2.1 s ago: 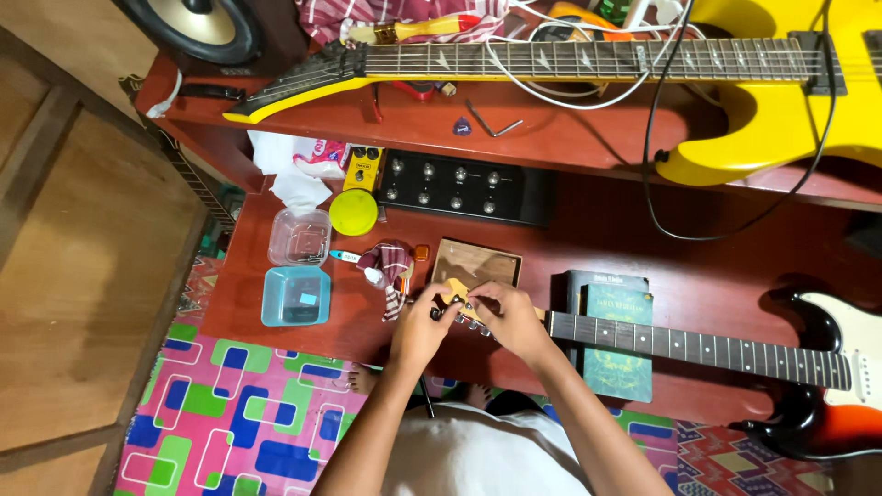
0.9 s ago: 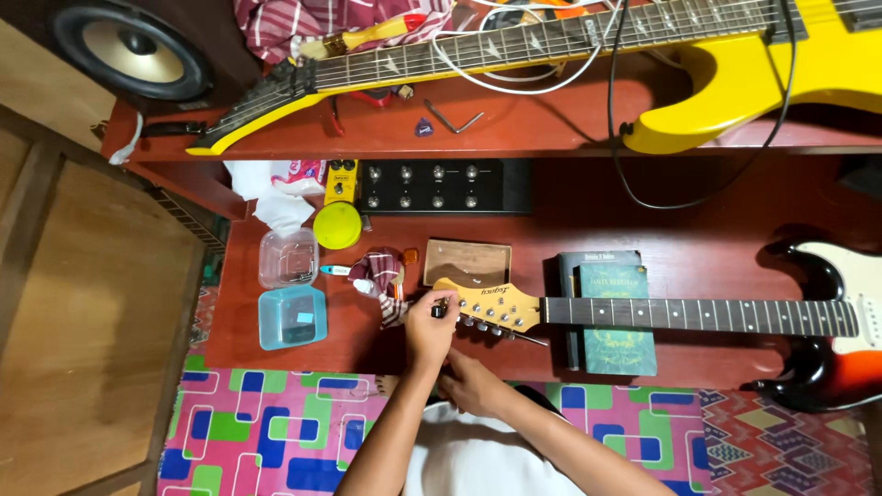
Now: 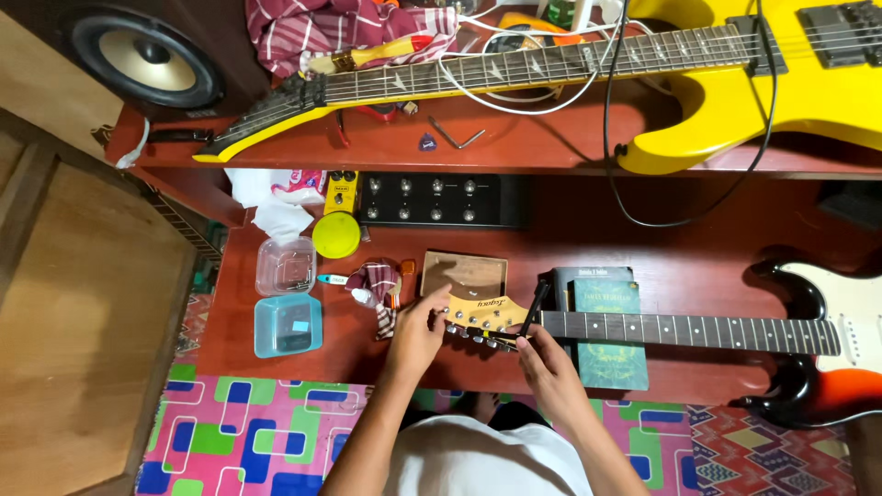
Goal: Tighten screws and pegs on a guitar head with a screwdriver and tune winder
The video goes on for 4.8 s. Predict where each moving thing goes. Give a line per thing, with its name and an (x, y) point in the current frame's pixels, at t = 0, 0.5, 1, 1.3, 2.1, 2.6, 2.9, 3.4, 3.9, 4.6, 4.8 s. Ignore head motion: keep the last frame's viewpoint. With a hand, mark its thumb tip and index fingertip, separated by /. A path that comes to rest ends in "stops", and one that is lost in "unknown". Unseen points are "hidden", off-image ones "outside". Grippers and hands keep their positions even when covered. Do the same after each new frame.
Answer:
black Y-shaped socket wrench: (524, 333) (513, 329) (514, 337) (510, 340) (490, 320) (483, 324) (483, 333) (482, 332) (491, 310) stops
left hand: (441, 316)/(449, 285) (448, 314)/(448, 284) (449, 315)/(438, 299) (440, 315)/(444, 305) (444, 313)/(446, 307) (438, 311)/(441, 306) (444, 315)/(444, 303) (443, 317)/(443, 306) (439, 308)/(440, 307) (442, 313)/(446, 309) (444, 316)/(450, 301)
right hand: (518, 339)/(511, 345) (511, 333)/(505, 331) (511, 342)/(504, 343) (506, 345)/(499, 345) (487, 329)/(480, 317) (480, 330)/(474, 323) (479, 340)/(472, 334) (478, 338)/(472, 333) (491, 311)/(494, 319) (489, 307)/(486, 303) (486, 306)/(483, 305)

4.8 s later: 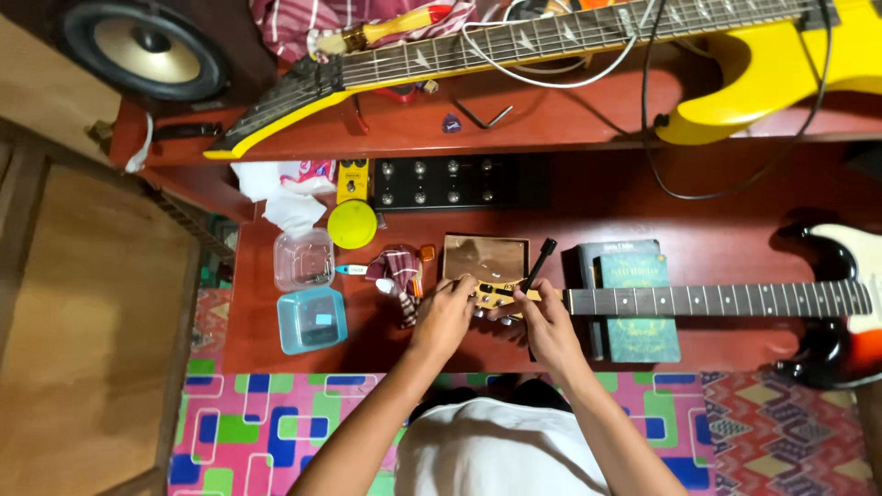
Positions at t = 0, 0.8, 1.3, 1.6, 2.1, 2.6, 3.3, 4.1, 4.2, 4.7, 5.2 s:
black Y-shaped socket wrench: (521, 293) (506, 297) (486, 297) (483, 296) (480, 279) (476, 287) (472, 279) (484, 306) (499, 268) (492, 293) (466, 297)
left hand: (471, 305)/(476, 289) (457, 298)/(468, 286) (475, 340)/(464, 324) (477, 349)/(468, 336) (449, 297)/(453, 300) (469, 222)/(478, 237) (463, 299)/(460, 304) (528, 219)/(523, 228) (504, 233)/(474, 208) (448, 249)/(453, 256) (520, 213)/(539, 239)
right hand: (517, 294)/(513, 292) (504, 296)/(501, 298) (491, 294)/(497, 305) (488, 290)/(496, 303) (480, 255)/(565, 214) (492, 329)/(492, 311) (462, 260)/(516, 205) (471, 279)/(481, 270) (480, 258)/(496, 251) (502, 281)/(515, 300) (475, 363)/(493, 300)

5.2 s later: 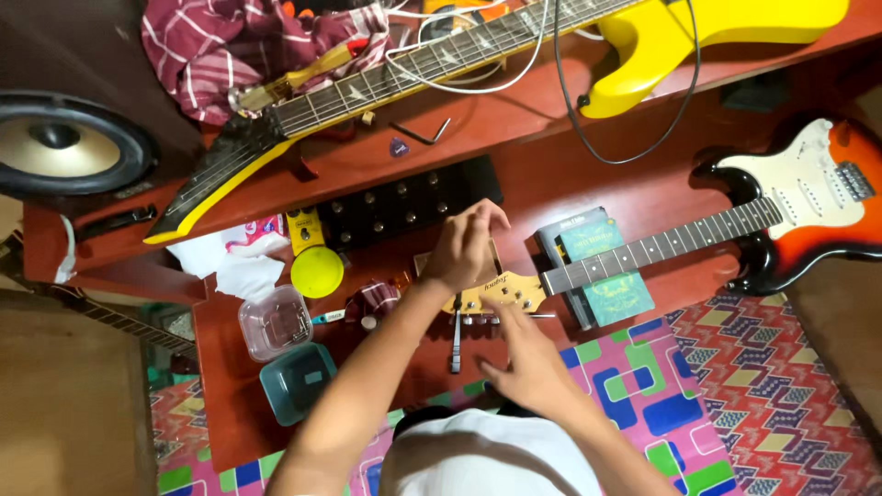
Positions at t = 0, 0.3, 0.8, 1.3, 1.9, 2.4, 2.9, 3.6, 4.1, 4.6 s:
sunburst electric guitar: (710, 231) (710, 231) (703, 235) (704, 233) (710, 235) (684, 252) (665, 254) (660, 265) (642, 274) (646, 279)
black Y-shaped socket wrench: (458, 303) (453, 276) (461, 260) (451, 255) (448, 273) stops
orange peg winder: (404, 280) (404, 280) (404, 280) (404, 280) (404, 280) (404, 280) (404, 280) (417, 267) (428, 257) (633, 242)
left hand: (484, 210)/(507, 230) (464, 183)/(482, 197) (476, 305)/(466, 304) (480, 310)/(452, 318) (499, 292)/(480, 303) (497, 335)/(459, 376) (488, 368)/(451, 416) (399, 284)/(399, 284) (427, 264)/(417, 252) (620, 242)/(622, 214)
right hand: (481, 366)/(479, 301) (460, 282)/(468, 284) (458, 266)/(468, 267) (464, 263)/(462, 258) (656, 298)/(634, 222) (684, 276)/(662, 252) (666, 280)/(638, 256) (675, 282)/(663, 246) (678, 278)/(673, 249) (699, 266)/(678, 226)

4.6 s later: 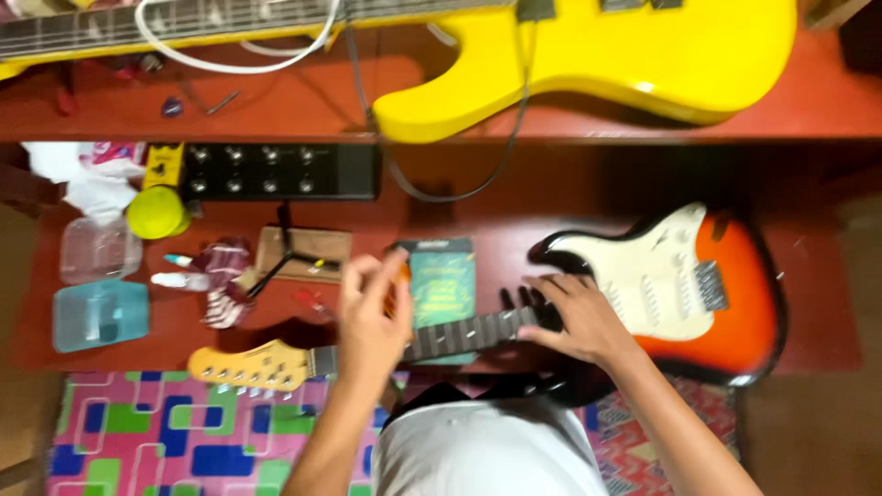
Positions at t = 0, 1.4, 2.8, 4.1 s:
sunburst electric guitar: (524, 324) (508, 321) (436, 331) (433, 335)
orange peg winder: (400, 289) hidden (255, 405) (254, 405)
left hand: (401, 283)/(404, 254) (353, 373)/(352, 339) (262, 409)/(247, 409) (243, 421)/(246, 411)
right hand: (517, 334)/(526, 283) (534, 337)/(521, 309) (306, 377)/(292, 346) (304, 375)/(289, 350)

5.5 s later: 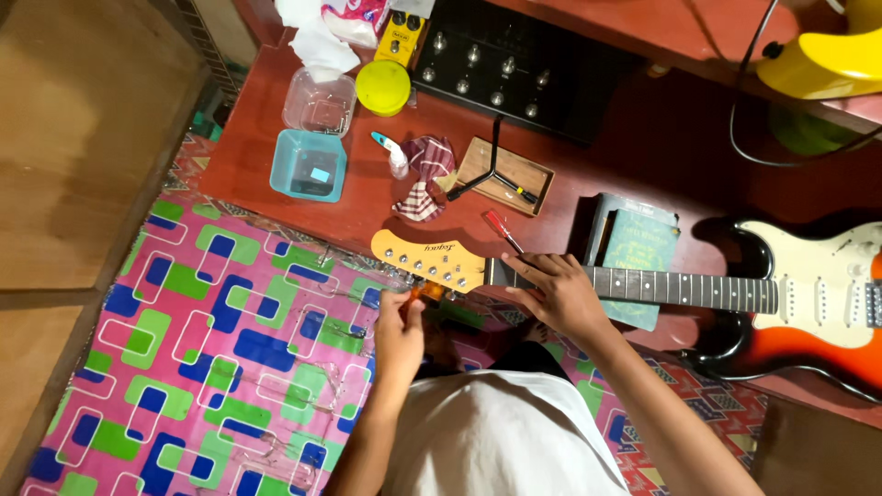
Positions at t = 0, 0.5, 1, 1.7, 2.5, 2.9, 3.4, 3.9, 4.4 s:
sunburst electric guitar: (685, 289) (686, 291) (693, 288) (688, 284) (674, 282) (675, 282) (680, 278) (669, 277) (663, 278)
orange peg winder: (425, 292) (439, 300) (438, 297) (423, 294) (406, 290) (401, 298) (401, 288) stops
left hand: (416, 303)/(409, 298) (445, 318)/(443, 314) (438, 291)/(435, 307) (422, 313)/(420, 311) (420, 291)/(406, 292) (415, 298)/(403, 300) (397, 298)/(389, 291) (411, 308)/(410, 305) (400, 281)/(393, 286)
right hand: (508, 291)/(504, 260) (508, 292)/(505, 264) (514, 290)/(506, 260) (508, 292)/(503, 254) (510, 291)/(502, 259) (509, 289)/(500, 258) (499, 296)/(495, 255) (469, 298)/(444, 234) (465, 301)/(441, 234)

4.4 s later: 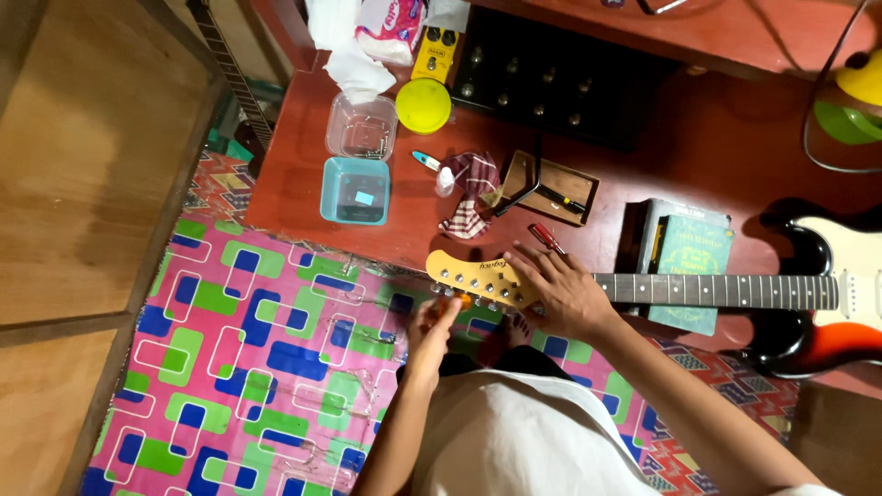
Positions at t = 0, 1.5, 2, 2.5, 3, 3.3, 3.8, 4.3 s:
orange peg winder: (462, 300) (438, 292) (448, 308) (447, 300) (436, 301) (420, 288) (431, 293) (434, 306)
left hand: (458, 300)/(448, 303) (421, 305)/(422, 299) (452, 306)/(455, 300) (449, 295)/(456, 297) (434, 291)/(444, 305) (413, 294)/(403, 288) (424, 306)/(417, 298) (439, 319)/(437, 315)

